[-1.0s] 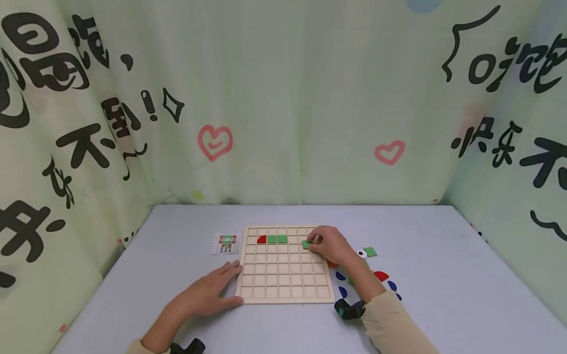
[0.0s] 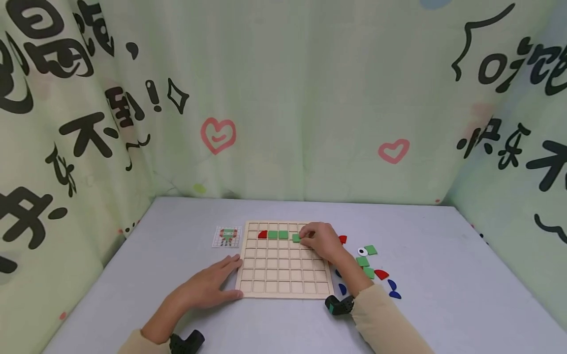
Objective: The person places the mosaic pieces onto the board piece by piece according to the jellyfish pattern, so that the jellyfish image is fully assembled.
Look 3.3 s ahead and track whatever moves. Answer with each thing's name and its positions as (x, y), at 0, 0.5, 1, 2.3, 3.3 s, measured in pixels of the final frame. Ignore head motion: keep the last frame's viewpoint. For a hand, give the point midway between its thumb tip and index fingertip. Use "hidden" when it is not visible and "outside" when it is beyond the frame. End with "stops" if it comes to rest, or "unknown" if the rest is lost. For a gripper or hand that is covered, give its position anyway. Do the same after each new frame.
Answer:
right hand: (307, 239) (305, 236) (305, 238) (349, 237) (344, 241)

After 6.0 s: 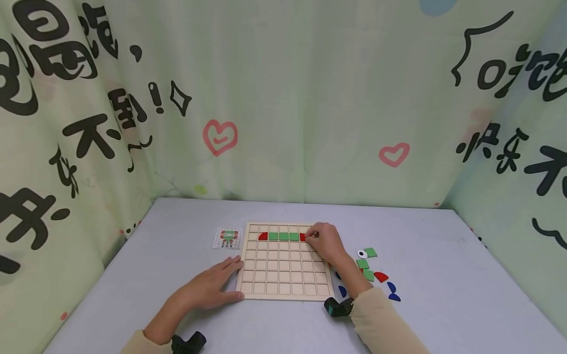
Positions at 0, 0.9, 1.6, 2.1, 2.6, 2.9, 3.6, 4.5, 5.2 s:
right hand: (313, 236) (327, 241) (340, 247) (339, 249) (343, 247) (342, 246) (339, 251) (339, 250) (327, 244)

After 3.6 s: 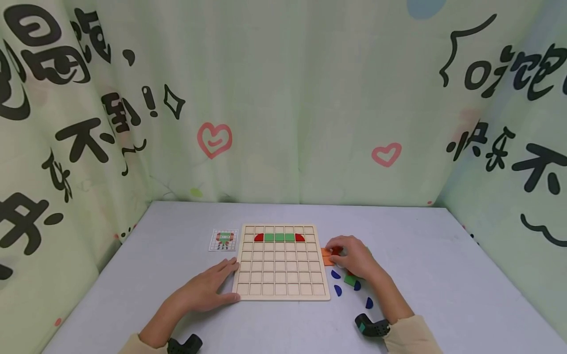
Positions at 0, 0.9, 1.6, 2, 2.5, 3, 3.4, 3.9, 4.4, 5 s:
orange square tile: (326, 253) (329, 257) (316, 250) (307, 247) (300, 246) stops
right hand: (334, 251) (335, 250) (323, 244) (313, 240) (308, 241) (308, 245) (316, 247) (335, 249) (352, 248) (361, 251)

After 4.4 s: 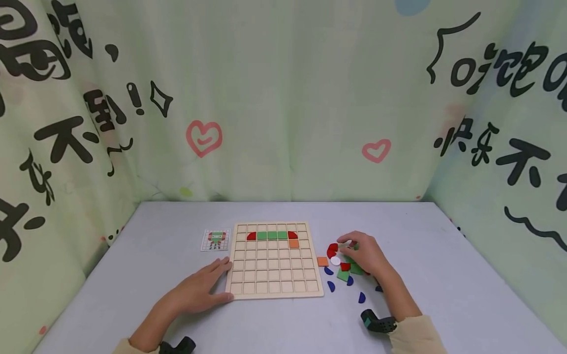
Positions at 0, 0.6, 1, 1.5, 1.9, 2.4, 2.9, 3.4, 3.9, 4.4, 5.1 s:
white round eye piece: hidden (349, 249) (345, 249) (344, 249) (344, 249) (342, 246) (338, 245) (327, 242) (313, 240) (298, 241) (285, 243)
right hand: (345, 244) (353, 247) (350, 247) (347, 248) (348, 248) (348, 246) (344, 244) (332, 241) (318, 240) (304, 241) (292, 244)

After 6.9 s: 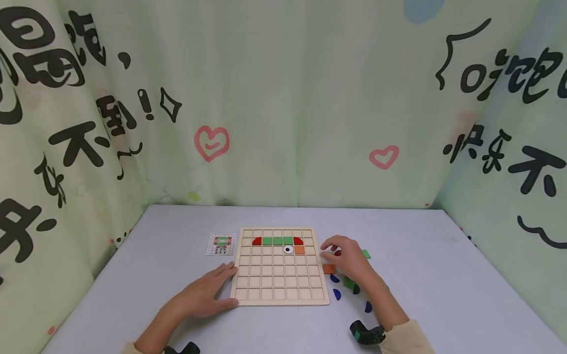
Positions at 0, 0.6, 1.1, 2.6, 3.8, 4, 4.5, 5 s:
white round eye piece: (341, 268) (341, 268) (341, 268) (339, 266) (338, 266) (337, 265) (330, 260) (313, 258)
right hand: (327, 250) (341, 248) (344, 262) (344, 263) (340, 266) (340, 264) (334, 258) (319, 257)

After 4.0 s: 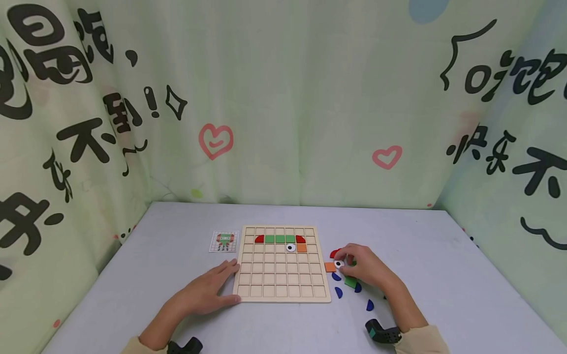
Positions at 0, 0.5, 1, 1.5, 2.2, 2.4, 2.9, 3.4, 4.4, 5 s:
white round eye piece: (339, 264) (332, 258) (315, 256) (304, 251) (291, 249) (286, 248) (275, 249) (270, 248) stops
right hand: (342, 263) (336, 257) (321, 255) (311, 251) (298, 249) (293, 248) (283, 248) (278, 248) (297, 247) (321, 253)

